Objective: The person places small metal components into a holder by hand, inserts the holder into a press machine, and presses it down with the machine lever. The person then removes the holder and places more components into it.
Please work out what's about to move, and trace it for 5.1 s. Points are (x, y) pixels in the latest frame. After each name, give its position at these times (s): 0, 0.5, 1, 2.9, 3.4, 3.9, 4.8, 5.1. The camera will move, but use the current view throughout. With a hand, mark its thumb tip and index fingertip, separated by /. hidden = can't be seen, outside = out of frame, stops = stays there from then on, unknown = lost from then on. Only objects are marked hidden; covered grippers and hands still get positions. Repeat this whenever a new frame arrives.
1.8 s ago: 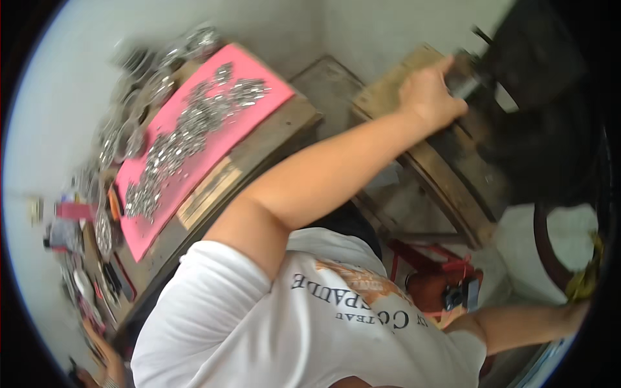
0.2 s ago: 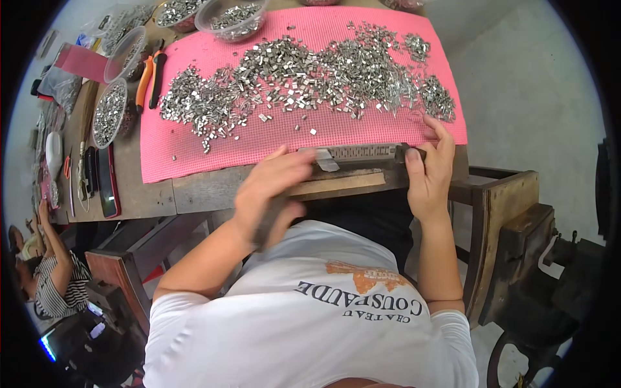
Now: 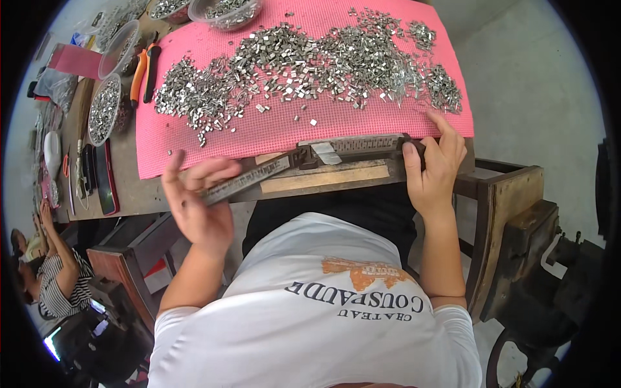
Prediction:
linked metal watch band: (363, 145) (367, 144) outside hidden hidden hidden hidden hidden
left hand: (181, 200)/(179, 152) (293, 171)/(291, 158) (307, 172)/(310, 157) outside outside outside (342, 16)/(335, 9) (339, 16)/(334, 9)
right hand: (406, 145)/(419, 146) (400, 146)/(408, 145) outside outside unknown

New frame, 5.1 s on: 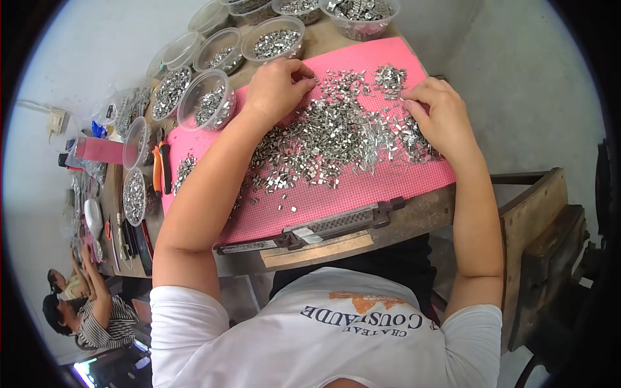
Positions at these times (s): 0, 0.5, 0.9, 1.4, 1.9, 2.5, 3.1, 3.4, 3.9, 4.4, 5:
small silver link: hidden hidden hidden (413, 136) (411, 179) (412, 177) (407, 183) (379, 214) (373, 212) hidden hidden
left hand: (311, 85)/(307, 76) (297, 85)/(296, 76) (306, 88)/(303, 80) (302, 119)/(296, 115) (313, 201)/(310, 194) (310, 194)/(313, 183) (310, 192)/(313, 184) (307, 200)/(310, 194) (316, 203)/(317, 199) (352, 219)/(357, 215) (316, 176)/(314, 154)
right hand: (408, 102)/(408, 97) (412, 102)/(409, 97) (409, 97)/(411, 93) (420, 138)/(416, 132) (420, 177)/(422, 176) (418, 175)/(419, 173) (412, 185)/(413, 183) (389, 212)/(386, 212) (381, 211)/(376, 207) (384, 212)/(381, 207) (387, 193)/(385, 187)

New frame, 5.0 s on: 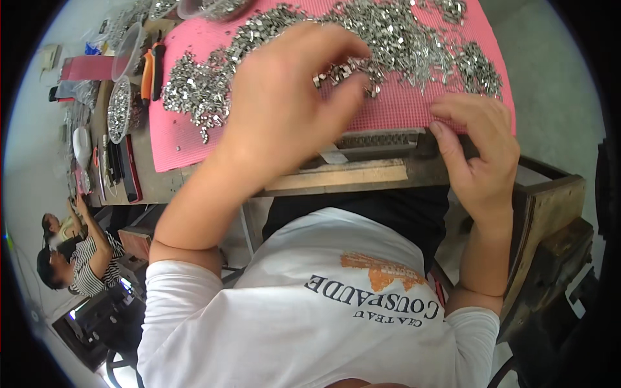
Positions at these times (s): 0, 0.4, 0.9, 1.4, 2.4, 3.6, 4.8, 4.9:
left hand: (349, 78)/(353, 50) outside outside (332, 121)/(336, 115) (350, 139)/(354, 130) (309, 170)/(300, 140) (268, 184)/(240, 171) (268, 183)/(244, 172)
right hand: (437, 122)/(439, 112) outside outside (411, 36)/(406, 35) (403, 145)/(402, 140) (420, 150)/(419, 129) (419, 163)/(416, 147) (417, 163)/(412, 148)

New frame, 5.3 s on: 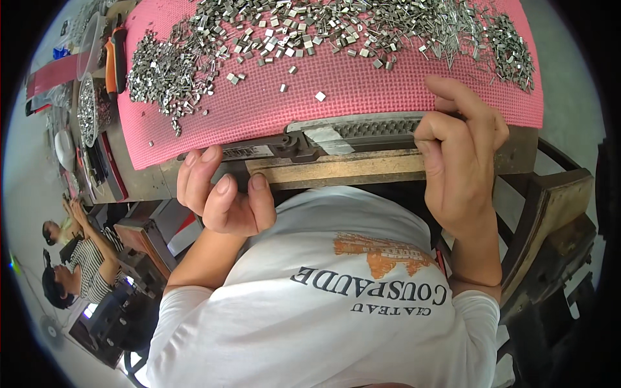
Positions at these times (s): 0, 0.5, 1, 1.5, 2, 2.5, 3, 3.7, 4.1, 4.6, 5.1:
small silver link: hidden (492, 94) (485, 97) (417, 132) hidden hidden hidden hidden hidden hidden hidden
left hand: (254, 176)/(223, 179) (250, 176)/(220, 179) (251, 173)/(224, 177) (253, 173)/(232, 185) (252, 172)/(221, 178) (258, 152)/(231, 141) (255, 137)/(246, 123) (262, 137)/(262, 111) (213, 120)/(212, 91) (175, 117)/(172, 113) (187, 128)/(175, 119)
right hand: (429, 138)/(425, 131) (499, 98)/(492, 89) (489, 104)/(488, 97) (419, 133)/(418, 124) (426, 133)/(429, 116) (435, 115)/(441, 87) (424, 114)/(426, 89) (428, 115)/(428, 91) (442, 121)/(442, 97) (403, 96)/(384, 69) (238, 104)/(221, 106)

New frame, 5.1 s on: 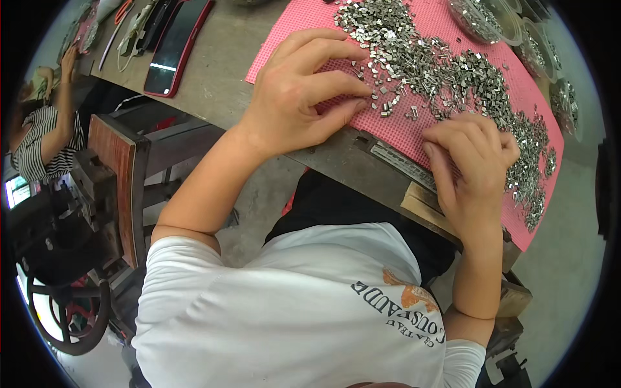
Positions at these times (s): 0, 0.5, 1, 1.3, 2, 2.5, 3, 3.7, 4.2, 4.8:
small silver link: hidden hidden hidden hidden hidden hidden hidden (404, 103) (454, 141) (471, 186)
small silver link: hidden hidden hidden hidden hidden hidden hidden (374, 88) (365, 94) (352, 98)
left hand: (352, 103)/(364, 91) (332, 94)/(366, 88) (332, 96)/(366, 90) (353, 120)/(392, 112) (336, 106)/(367, 100) (348, 103)/(364, 94) (349, 87)/(360, 72) (364, 86)/(376, 76) (351, 98)/(348, 86) (339, 95)/(343, 88)
right hand: (433, 143)/(433, 138) (407, 138)/(389, 119) (436, 148)/(431, 138) (427, 131)/(426, 121) (408, 118)/(410, 115) (409, 111)/(412, 106) (397, 100)/(400, 93) (415, 109)/(416, 103) (461, 145)/(466, 144) (473, 190)/(479, 189)

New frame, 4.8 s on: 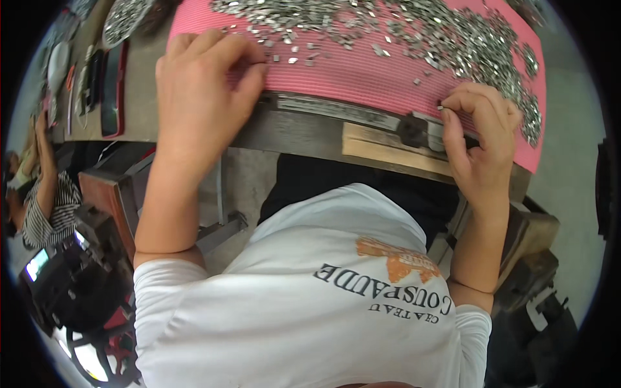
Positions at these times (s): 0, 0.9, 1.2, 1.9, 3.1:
small silver link: (441, 108) (449, 143) (448, 142) hidden hidden
small silver link: (266, 63) (395, 115) (442, 137) (442, 140) hidden
left hand: (252, 66)/(252, 58) (380, 115)/(387, 105) (422, 130)/(434, 124) (421, 134)/(436, 130) (416, 130)/(432, 121)
right hand: (447, 112)/(450, 108) (455, 145)/(461, 147) (449, 149)/(460, 142) (451, 146)/(461, 141) (452, 142)/(463, 139)

